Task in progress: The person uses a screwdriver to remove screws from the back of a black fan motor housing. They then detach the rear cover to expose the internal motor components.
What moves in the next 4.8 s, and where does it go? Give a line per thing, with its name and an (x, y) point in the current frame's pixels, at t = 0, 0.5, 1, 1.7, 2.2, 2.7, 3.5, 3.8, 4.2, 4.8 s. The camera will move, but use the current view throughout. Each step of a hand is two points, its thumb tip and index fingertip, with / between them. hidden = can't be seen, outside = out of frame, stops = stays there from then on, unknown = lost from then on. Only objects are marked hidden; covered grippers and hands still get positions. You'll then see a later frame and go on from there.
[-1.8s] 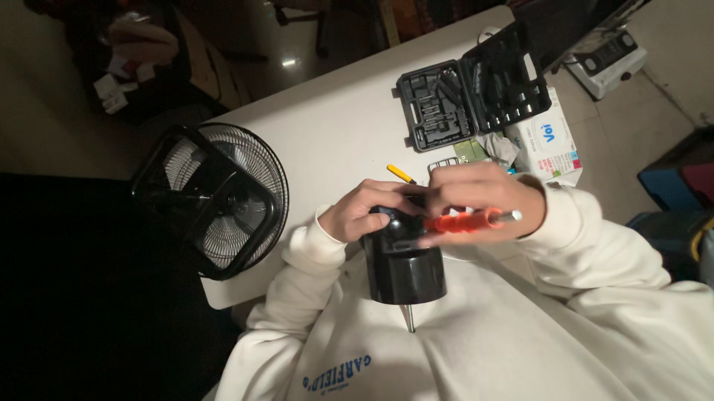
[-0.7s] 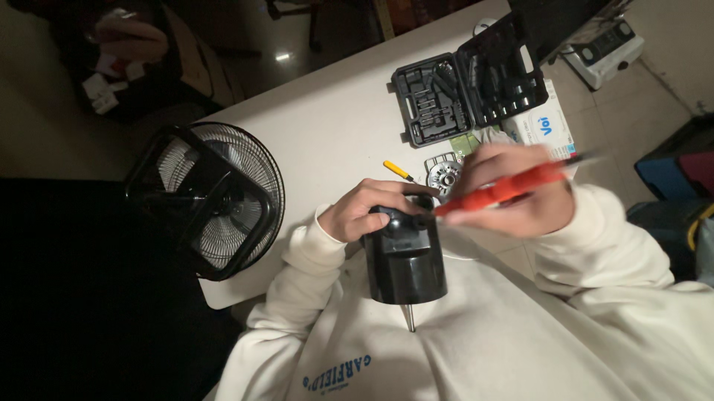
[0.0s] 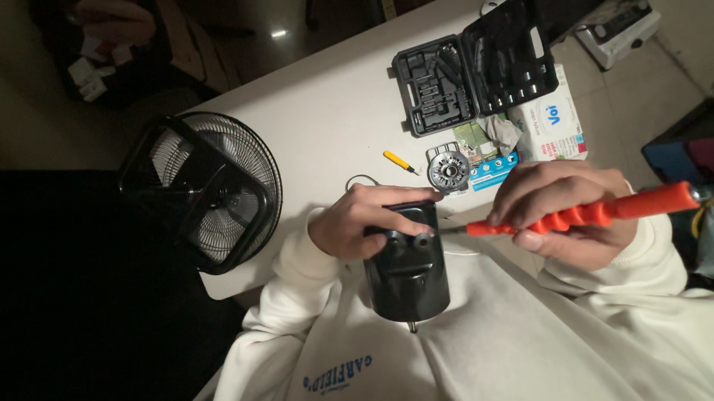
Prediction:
orange flexible screwdriver: (580, 215) (563, 245) (489, 275) (484, 246) (472, 247) (474, 233) (450, 222) (447, 228) (441, 219) (442, 221)
left hand: (387, 240)/(420, 232) (390, 240)/(419, 231) (391, 235)/(422, 222) (391, 228)/(425, 204) (387, 231)/(418, 222) (383, 232)/(416, 219) (374, 228)/(405, 212) (374, 229)/(401, 213) stops
right hand: (519, 233)/(526, 222) (497, 263)/(494, 250) (470, 276)/(451, 255) (465, 274)/(451, 244) (470, 258)/(447, 247) (441, 251)/(435, 230) (428, 254)/(415, 235) (426, 252)/(409, 237) (416, 252)/(413, 228) (429, 238)/(411, 226)

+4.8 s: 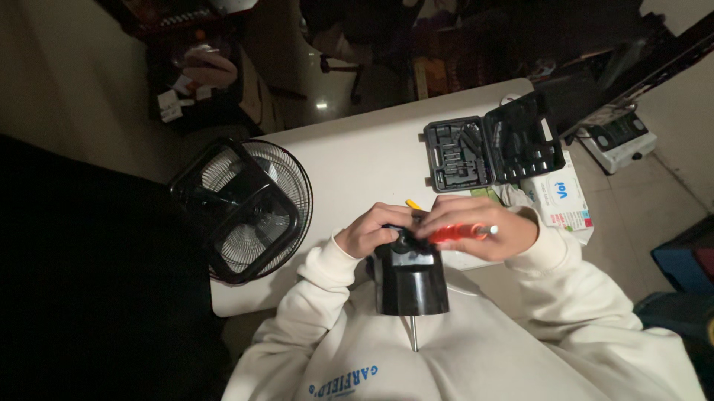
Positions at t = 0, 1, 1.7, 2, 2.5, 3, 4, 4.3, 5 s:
black fan motor housing: (411, 268) (412, 269) (412, 269) (413, 269) (414, 269) (414, 271) (414, 272) (417, 278) (418, 282)
orange flexible screwdriver: (457, 233) (456, 233) (460, 228) (465, 230) (454, 222) (469, 222) (522, 173) (513, 176) (492, 264)
left hand: (392, 238)/(416, 231) (396, 239)/(422, 232) (394, 237)/(419, 233) (396, 237)/(423, 233) (398, 236)/(424, 233) (396, 239)/(424, 233) (400, 241)/(428, 240) (398, 251)/(431, 248) (399, 250)/(412, 228)
right hand: (444, 248)/(430, 234) (431, 250)/(439, 228) (431, 256)/(431, 231) (439, 256)/(430, 240) (437, 248)/(447, 227) (454, 259)/(440, 229) (468, 215)/(474, 209) (496, 204)/(491, 203) (438, 275)/(471, 260)

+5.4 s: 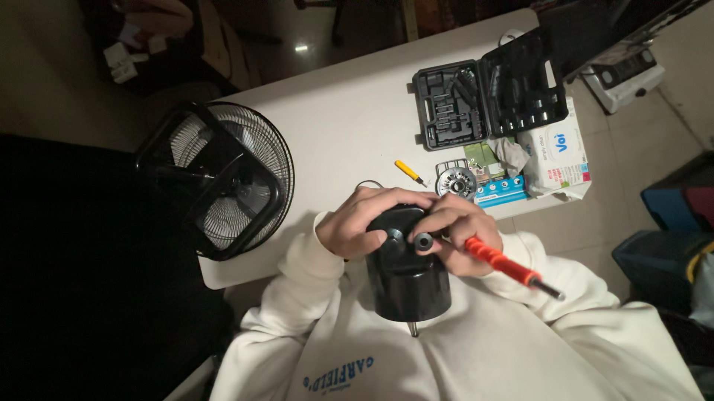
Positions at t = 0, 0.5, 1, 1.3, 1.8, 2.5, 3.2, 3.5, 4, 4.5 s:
orange flexible screwdriver: (496, 258) (588, 206) (587, 239) (573, 262) (491, 267) (467, 257) (481, 211) (499, 216) (500, 203) (492, 213)
left hand: (381, 237)/(424, 202) (389, 250)/(428, 217) (390, 248)/(429, 216) (389, 241)/(429, 209) (390, 236)/(430, 201) (392, 230)/(425, 221) (399, 223)/(428, 215) (391, 222)/(429, 213) stops
right hand: (422, 241)/(461, 240) (545, 216)/(516, 212) (540, 263)/(514, 248) (494, 278)/(484, 245) (470, 263)/(442, 245) (455, 255)/(460, 240) (474, 263)/(441, 172) (491, 252)/(504, 227) (495, 209)/(514, 199) (477, 228)/(510, 218)

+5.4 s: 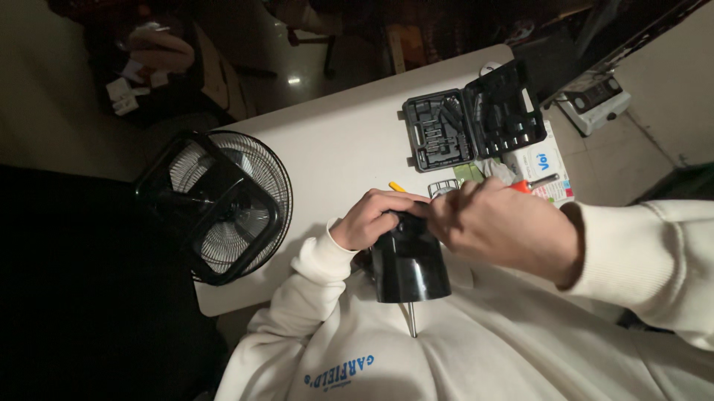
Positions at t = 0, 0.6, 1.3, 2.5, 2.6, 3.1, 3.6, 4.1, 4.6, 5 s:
black fan motor housing: (409, 255) (401, 242) (389, 225) (397, 254) (397, 254) (399, 258) (400, 257) (404, 258) stops
orange flexible screwdriver: (491, 197) (454, 178) (474, 167) (459, 177) (460, 175) (446, 192) (474, 213) (474, 200) (473, 206) (474, 190)
left hand: (391, 223)/(421, 212) (362, 222)/(404, 193) (387, 242)/(359, 183) (360, 253)/(374, 202) (355, 253)/(375, 200) (357, 255)/(381, 201) (356, 254)/(385, 199) (364, 250)/(391, 202) (365, 244)/(394, 200) (367, 241)/(398, 200)
right hand: (462, 218)/(456, 198) (439, 206)/(445, 194) (462, 196)/(452, 179) (431, 197)/(428, 186) (435, 209)/(427, 185) (429, 228)/(421, 204) (425, 238)/(418, 204) (424, 231)/(425, 205) (431, 222)/(422, 208) (440, 225)/(423, 215)

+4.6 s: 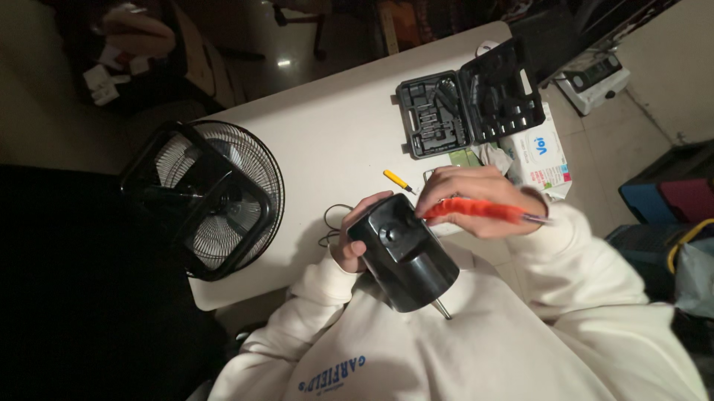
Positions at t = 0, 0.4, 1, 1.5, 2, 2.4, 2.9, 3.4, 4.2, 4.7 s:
orange flexible screwdriver: (474, 208) (474, 190) (483, 220) (468, 214) (458, 197) (454, 190) (445, 209) (458, 199) (509, 181) (503, 175)
left hand: (361, 245)/(390, 194) (363, 242)/(394, 195) (366, 246)/(402, 196) (360, 252)/(395, 198) (350, 257)/(380, 200) (349, 254)/(377, 199) (348, 250)/(384, 197) (352, 253)/(378, 197) (390, 261)/(376, 200) (378, 263)/(370, 200)
right hand: (430, 224)/(420, 211) (439, 227)/(421, 217) (443, 221)/(429, 214) (444, 229)/(424, 209) (398, 238)/(414, 223) (399, 227)/(407, 222) (407, 230)/(408, 223) (527, 165)/(536, 136) (487, 202)/(459, 188) (470, 208)/(462, 193)

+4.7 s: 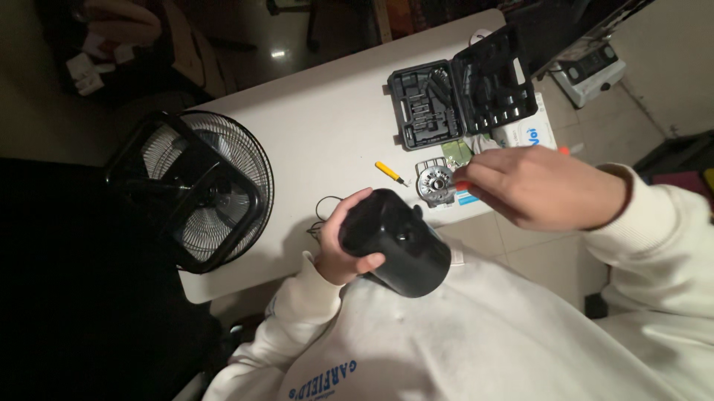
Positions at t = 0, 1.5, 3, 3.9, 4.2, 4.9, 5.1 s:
black fan motor housing: (395, 243) (381, 258) (392, 254) (394, 246) stops
orange flexible screwdriver: (508, 168) (522, 191) (522, 200) (522, 187) (518, 173) stops
left hand: (379, 257)/(370, 193) (333, 279)/(359, 193) (375, 264)/(371, 196) (378, 251)/(374, 189) (379, 245)/(377, 187) (388, 253)/(378, 191) (387, 253)/(376, 191)
right hand: (473, 202)/(465, 186) (485, 205)/(451, 193) (467, 211)/(440, 196) (486, 199)/(448, 182) (474, 199)/(468, 196) (498, 193)/(477, 183) (495, 185)/(469, 180)

